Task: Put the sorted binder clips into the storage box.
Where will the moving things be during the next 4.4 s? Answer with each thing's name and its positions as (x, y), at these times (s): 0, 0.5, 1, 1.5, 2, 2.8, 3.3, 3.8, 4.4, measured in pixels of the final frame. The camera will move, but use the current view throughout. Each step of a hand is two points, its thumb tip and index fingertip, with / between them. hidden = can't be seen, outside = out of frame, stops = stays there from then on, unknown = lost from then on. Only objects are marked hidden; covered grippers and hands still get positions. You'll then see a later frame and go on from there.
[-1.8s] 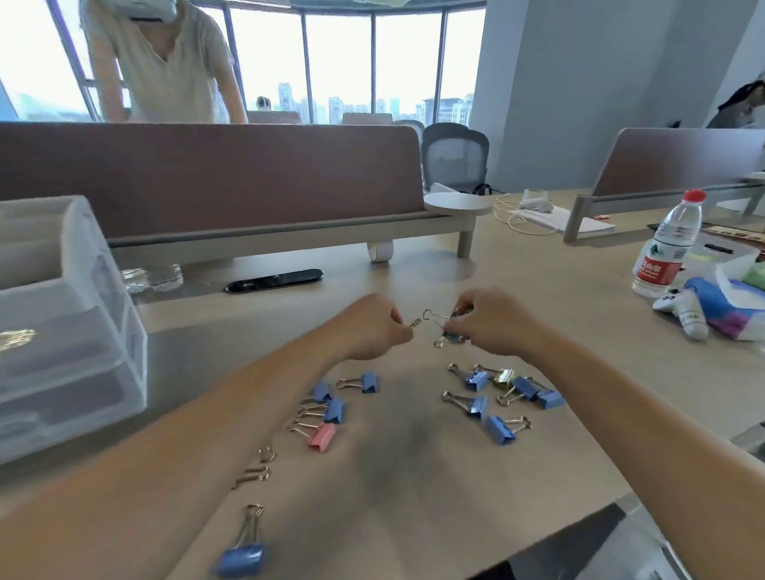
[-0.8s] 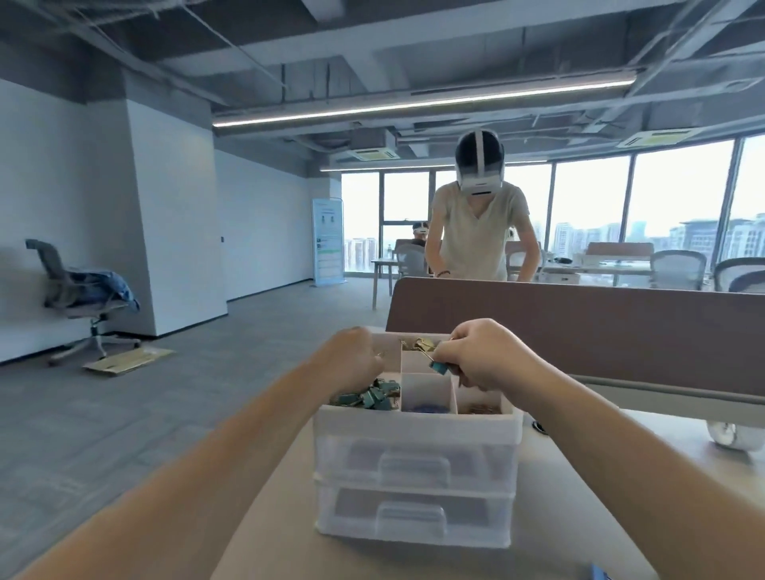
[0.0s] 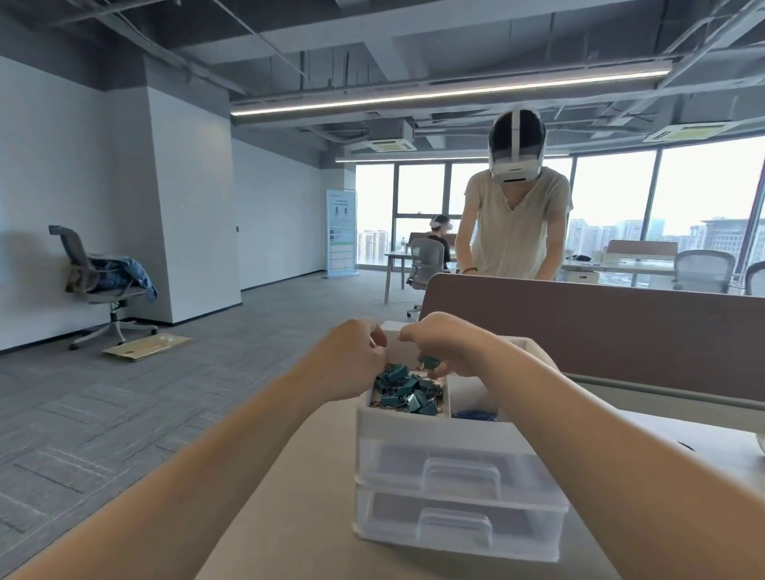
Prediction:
blue binder clip: outside outside outside outside outside outside outside outside (690, 565)
left hand: (378, 345)/(387, 344) (456, 363)/(463, 374) outside outside outside outside outside outside outside/(681, 570)
right hand: (407, 341)/(407, 337) (497, 354)/(479, 353) outside outside outside outside outside outside outside

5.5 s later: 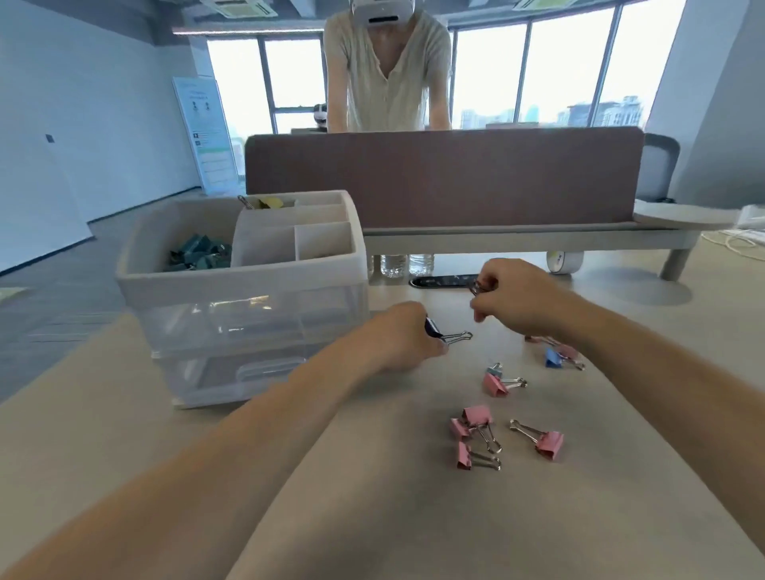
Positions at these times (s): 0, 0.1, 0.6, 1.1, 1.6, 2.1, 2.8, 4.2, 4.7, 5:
blue binder clip: (480, 287) (461, 261) (344, 169) (317, 213) hidden hidden hidden hidden hidden hidden
blue binder clip: (435, 330) (424, 303) (277, 183) (294, 218) hidden hidden hidden hidden hidden hidden
blue binder clip: (752, 455) (752, 455) (752, 455) (752, 455) (752, 455) (752, 455) (752, 455) (763, 438) (756, 454) (707, 434)
blue binder clip: (738, 423) (738, 423) (738, 423) (738, 423) (738, 423) (738, 423) (738, 423) (738, 423) (738, 423) (707, 410)
blue binder clip: outside outside outside outside outside outside outside outside outside (745, 423)
left hand: (444, 344)/(422, 352) (435, 317)/(405, 326) (287, 193)/(266, 189) (288, 218)/(287, 205) (291, 210)/(300, 201) (454, 214)/(444, 234) (552, 355)/(558, 345) outside (754, 453)/outside (719, 445)/(716, 432)
right hand: (480, 303)/(488, 300) (461, 282)/(472, 280) (334, 182)/(348, 183) (320, 216)/(312, 213) (321, 196)/(314, 199) (453, 247)/(461, 255) (612, 349)/(603, 356) outside outside outside/(751, 409)

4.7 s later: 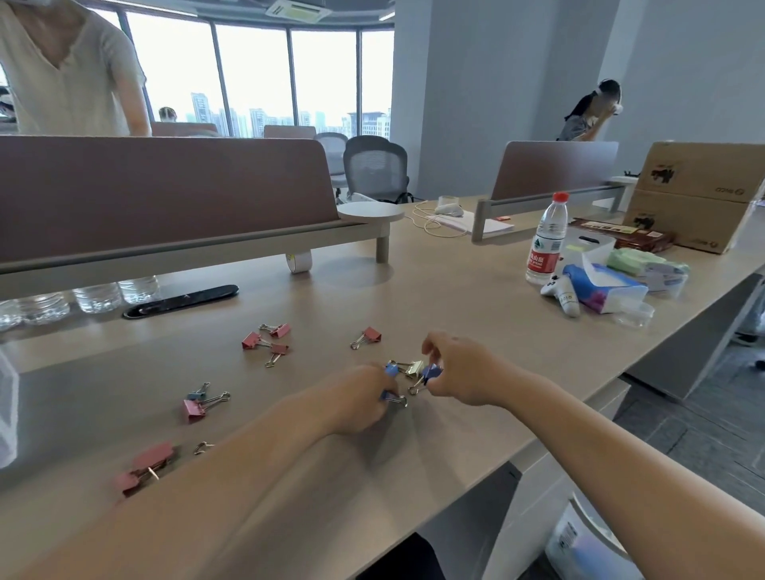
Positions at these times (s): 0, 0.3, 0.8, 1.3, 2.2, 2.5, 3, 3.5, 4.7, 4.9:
blue binder clip: (388, 396) (363, 392) hidden hidden hidden hidden hidden hidden hidden hidden
blue binder clip: (391, 370) (372, 368) (341, 365) (371, 345) hidden hidden hidden hidden hidden hidden
blue binder clip: (430, 373) (389, 373) (379, 374) (444, 331) hidden hidden hidden hidden hidden hidden
blue binder clip: hidden hidden hidden (432, 376) (448, 377) (447, 377) (410, 341) (93, 279) hidden hidden
blue binder clip: hidden hidden hidden (452, 382) (461, 382) (458, 382) (452, 376) (202, 302) outside outside
left hand: (385, 396)/(397, 397) (367, 398)/(371, 387) (343, 362)/(347, 371) (374, 355)/(379, 343) (440, 377)/(433, 359) (435, 370)/(435, 358) (416, 354)/(409, 338) (138, 290)/(126, 271) outside outside
right hand: (428, 383)/(424, 355) (401, 376)/(395, 360) (375, 375)/(392, 375) (445, 351)/(449, 348) (458, 387)/(478, 382) (458, 388)/(478, 382) (449, 377)/(474, 383) (174, 322)/(214, 318) outside outside

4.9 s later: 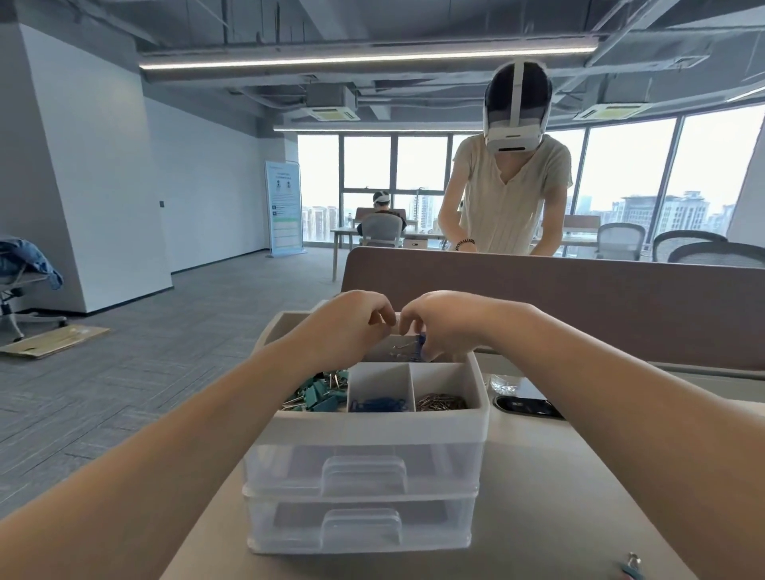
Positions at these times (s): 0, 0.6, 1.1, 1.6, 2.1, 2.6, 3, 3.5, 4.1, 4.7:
left hand: (390, 319)/(395, 321) (404, 321)/(413, 330) (575, 420)/(572, 432) outside outside outside outside outside outside outside
right hand: (423, 354)/(399, 329) (422, 344)/(415, 323) (574, 427)/(586, 435) outside outside outside outside outside outside/(643, 574) outside

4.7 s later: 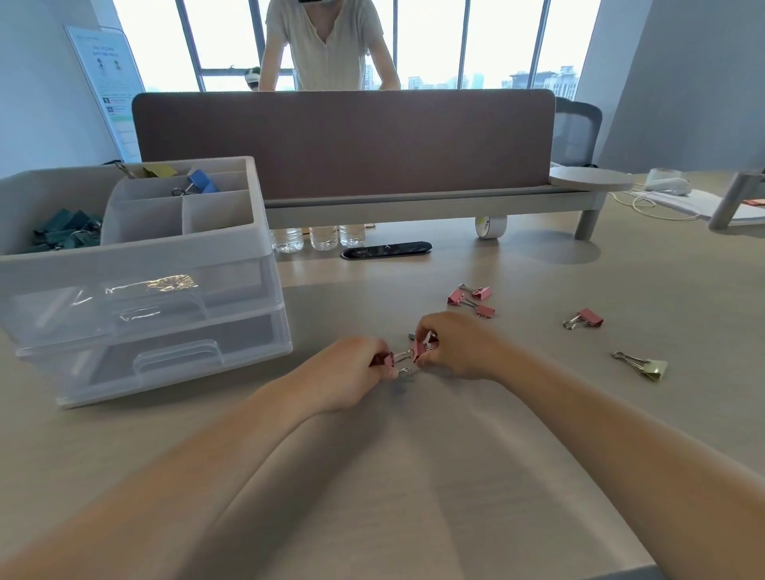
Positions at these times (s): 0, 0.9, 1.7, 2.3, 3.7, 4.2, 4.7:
pink binder clip: (384, 360) (264, 185) (224, 158) hidden hidden hidden hidden
pink binder clip: (422, 347) (339, 216) (247, 140) (216, 164) hidden hidden hidden
left hand: (394, 365)/(382, 374) (276, 179)/(261, 202) (218, 163)/(218, 164) (172, 129)/(176, 139) (462, 256)/(456, 266) (460, 302)/(469, 293) (450, 297)/(446, 297)
right hand: (417, 355)/(417, 341) (325, 225)/(333, 217) (233, 148)/(245, 141) (213, 168)/(207, 158) (498, 267)/(492, 271) (493, 313)/(474, 315) (490, 302)/(498, 301)

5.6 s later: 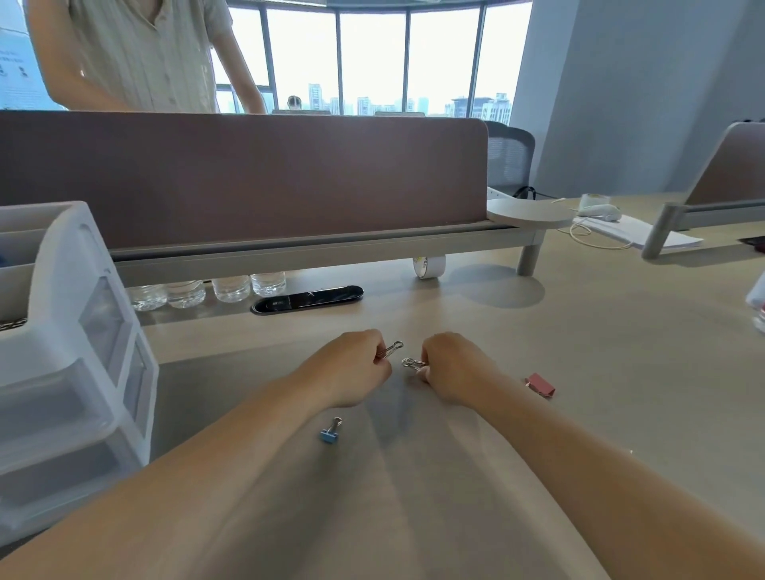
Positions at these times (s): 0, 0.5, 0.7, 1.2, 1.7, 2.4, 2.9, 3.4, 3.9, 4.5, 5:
pink binder clip: (384, 352) (490, 355) (531, 364) (550, 373) (516, 393) (212, 270) outside outside hidden hidden hidden
pink binder clip: (421, 365) (547, 364) (575, 378) (586, 396) (567, 403) (293, 306) (49, 184) (33, 196) hidden hidden hidden
pink binder clip: (540, 385) (540, 385) (540, 385) (551, 392) (460, 377) (204, 333) outside hidden hidden hidden hidden
left hand: (384, 356)/(382, 358) (489, 364)/(484, 365) (535, 374)/(524, 371) (554, 389)/(538, 377) (514, 396)/(509, 394) (226, 281)/(224, 291) outside outside outside (210, 318)/(204, 348) (332, 429)/(334, 420)
right hand: (420, 366)/(429, 363) (546, 370)/(553, 376) (572, 380)/(577, 387) (584, 395)/(604, 412) (566, 406)/(571, 410) (288, 316)/(309, 332) (27, 194)/(50, 204) (12, 217)/(57, 216) (53, 191)/(31, 208) (282, 323)/(284, 344) (428, 440)/(426, 455)

